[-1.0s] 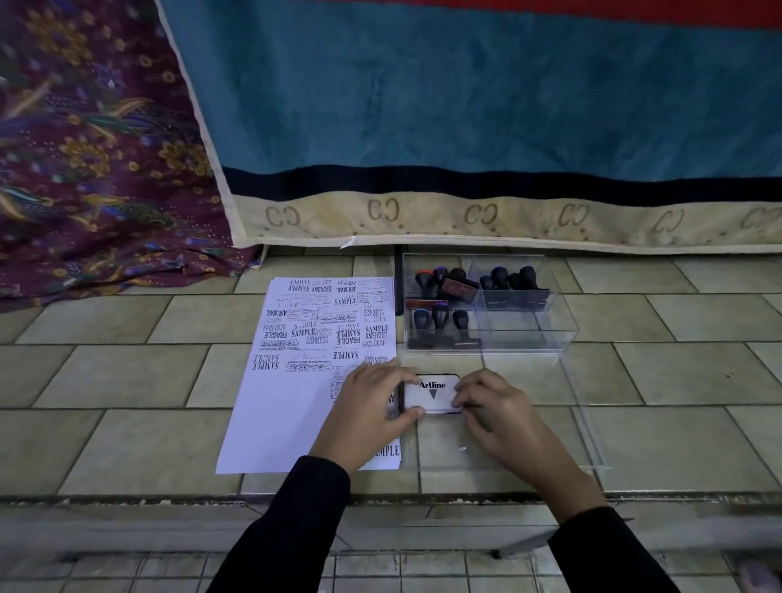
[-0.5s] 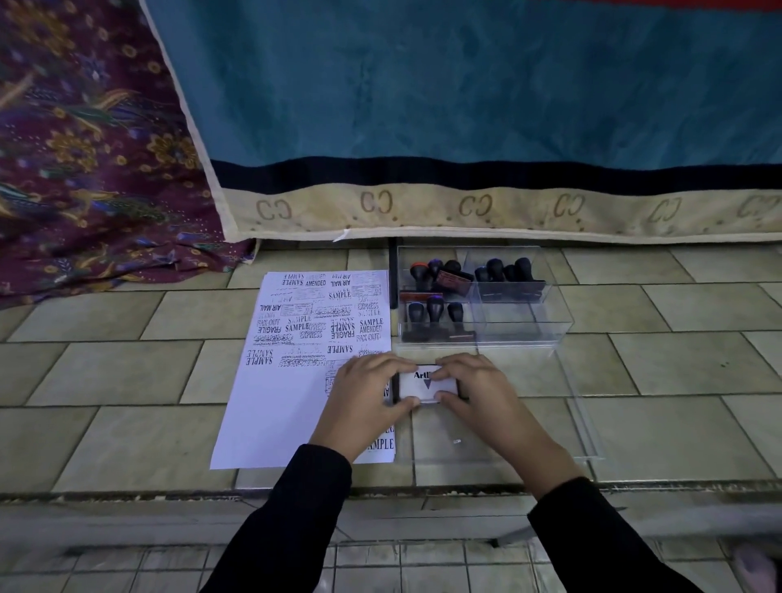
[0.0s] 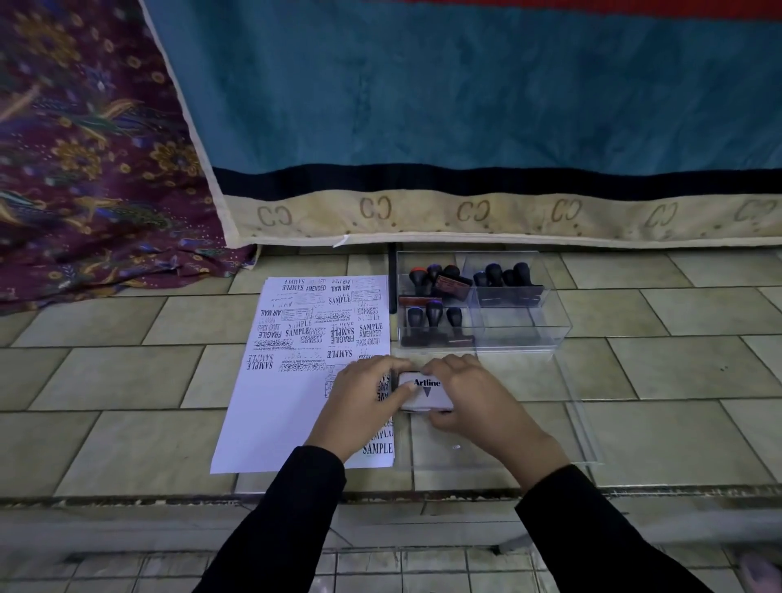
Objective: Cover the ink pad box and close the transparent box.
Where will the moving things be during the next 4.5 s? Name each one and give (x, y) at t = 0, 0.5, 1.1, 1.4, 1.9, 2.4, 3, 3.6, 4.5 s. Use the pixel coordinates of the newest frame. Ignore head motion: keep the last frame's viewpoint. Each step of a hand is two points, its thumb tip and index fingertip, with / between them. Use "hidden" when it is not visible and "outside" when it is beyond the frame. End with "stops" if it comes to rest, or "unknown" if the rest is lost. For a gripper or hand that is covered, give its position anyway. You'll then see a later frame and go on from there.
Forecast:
white Artline ink pad box: (425, 391) (511, 298) (505, 316) stops
transparent plastic box lid: (492, 411) (492, 411) (492, 411) (492, 411) (492, 411) (488, 416) (479, 280) (480, 287) (477, 287)
left hand: (416, 382)/(415, 362) (403, 375)/(406, 353) (402, 382)/(403, 363) (402, 383)/(405, 365) (391, 364)/(389, 353) (395, 404)/(390, 406) (394, 285)/(390, 269) (406, 294)/(395, 279) (403, 294)/(399, 285)
right hand: (428, 407)/(421, 363) (505, 321)/(510, 288) (515, 337)/(507, 321) (514, 340)/(506, 322) (512, 338)/(508, 333) (576, 416)/(581, 406) (561, 281)/(557, 262) (566, 286)/(559, 276) (564, 284)/(561, 269)

